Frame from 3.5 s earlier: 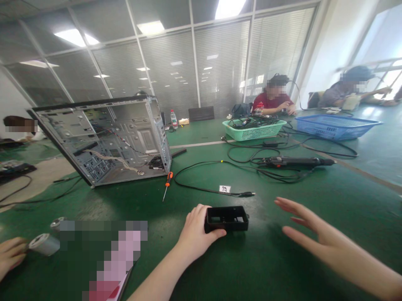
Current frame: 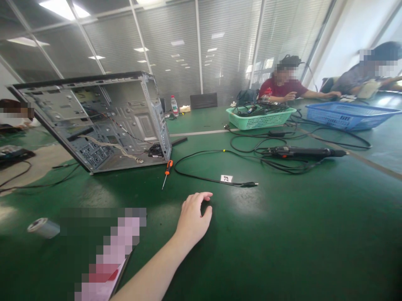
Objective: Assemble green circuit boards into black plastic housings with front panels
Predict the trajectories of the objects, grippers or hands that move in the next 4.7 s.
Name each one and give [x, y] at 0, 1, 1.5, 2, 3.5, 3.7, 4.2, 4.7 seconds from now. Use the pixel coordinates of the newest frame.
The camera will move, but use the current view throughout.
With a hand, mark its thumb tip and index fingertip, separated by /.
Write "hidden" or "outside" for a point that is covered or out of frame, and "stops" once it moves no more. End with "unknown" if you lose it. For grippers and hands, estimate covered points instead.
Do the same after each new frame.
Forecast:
black plastic housing: hidden hidden hidden [299, 214] [235, 209] [240, 210] [233, 207] [232, 206]
green circuit board: hidden hidden hidden [299, 205] [233, 197] hidden hidden hidden
left hand: [208, 208]/[213, 197] [209, 208]/[215, 199] [209, 209]/[215, 199] [213, 207]/[216, 198] [222, 215]/[216, 193] [230, 223]/[222, 204] [217, 200]/[216, 212] [217, 197]/[215, 208]

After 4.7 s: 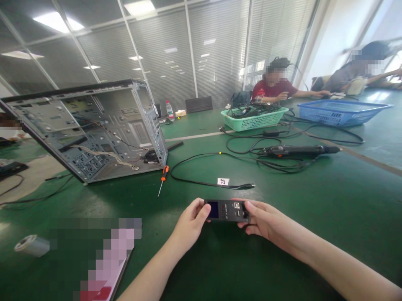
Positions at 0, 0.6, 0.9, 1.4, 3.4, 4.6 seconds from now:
black plastic housing: [227, 211] [226, 215] [226, 218] [222, 220] [227, 216] [237, 231]
left hand: [212, 202]/[211, 214] [220, 226]/[213, 203] [221, 228]/[219, 206] [221, 228]/[215, 212] [220, 231]/[214, 212] [223, 218]/[222, 223]
right hand: [242, 202]/[234, 205] [251, 227]/[238, 214] [245, 226]/[234, 211] [217, 218]/[214, 209] [283, 230]/[276, 198] [242, 212]/[243, 233]

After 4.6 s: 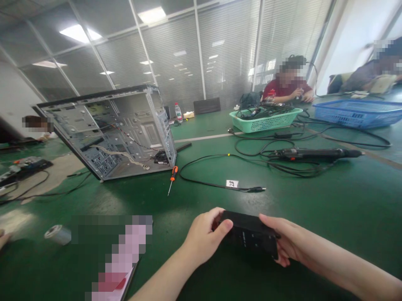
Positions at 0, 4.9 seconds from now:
left hand: [234, 219]/[232, 224] [223, 217]/[230, 219]

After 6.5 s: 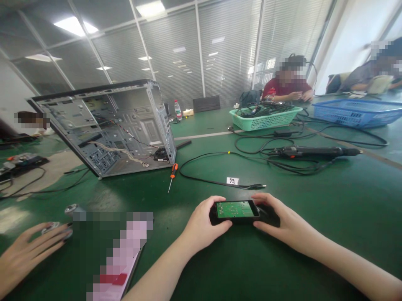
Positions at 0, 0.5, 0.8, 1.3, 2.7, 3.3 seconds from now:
black plastic housing: [236, 213] [240, 213] [234, 212] [234, 217] [236, 215] [228, 217]
left hand: [228, 224]/[226, 202] [232, 219]/[224, 204] [216, 197]/[217, 213] [215, 199]/[213, 222] [230, 226]/[224, 207] [232, 230]/[227, 207]
right hand: [255, 220]/[251, 197] [256, 206]/[251, 204] [250, 211]/[243, 210] [249, 203]/[243, 221] [259, 225]/[248, 205] [229, 218]/[221, 206]

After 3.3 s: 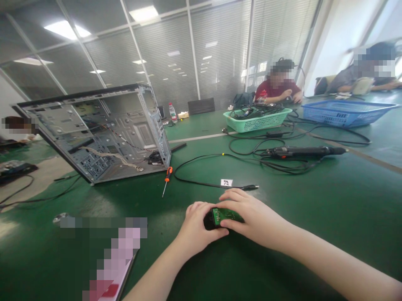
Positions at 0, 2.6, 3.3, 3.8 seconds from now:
black plastic housing: [222, 220] [230, 215] [224, 206] [237, 228]
left hand: [226, 233]/[221, 210] [226, 229]/[218, 209] [212, 214]/[213, 196] [211, 205]/[217, 231]
right hand: [223, 221]/[215, 209] [299, 225]/[294, 197] [242, 215]/[236, 198] [244, 210]/[241, 232]

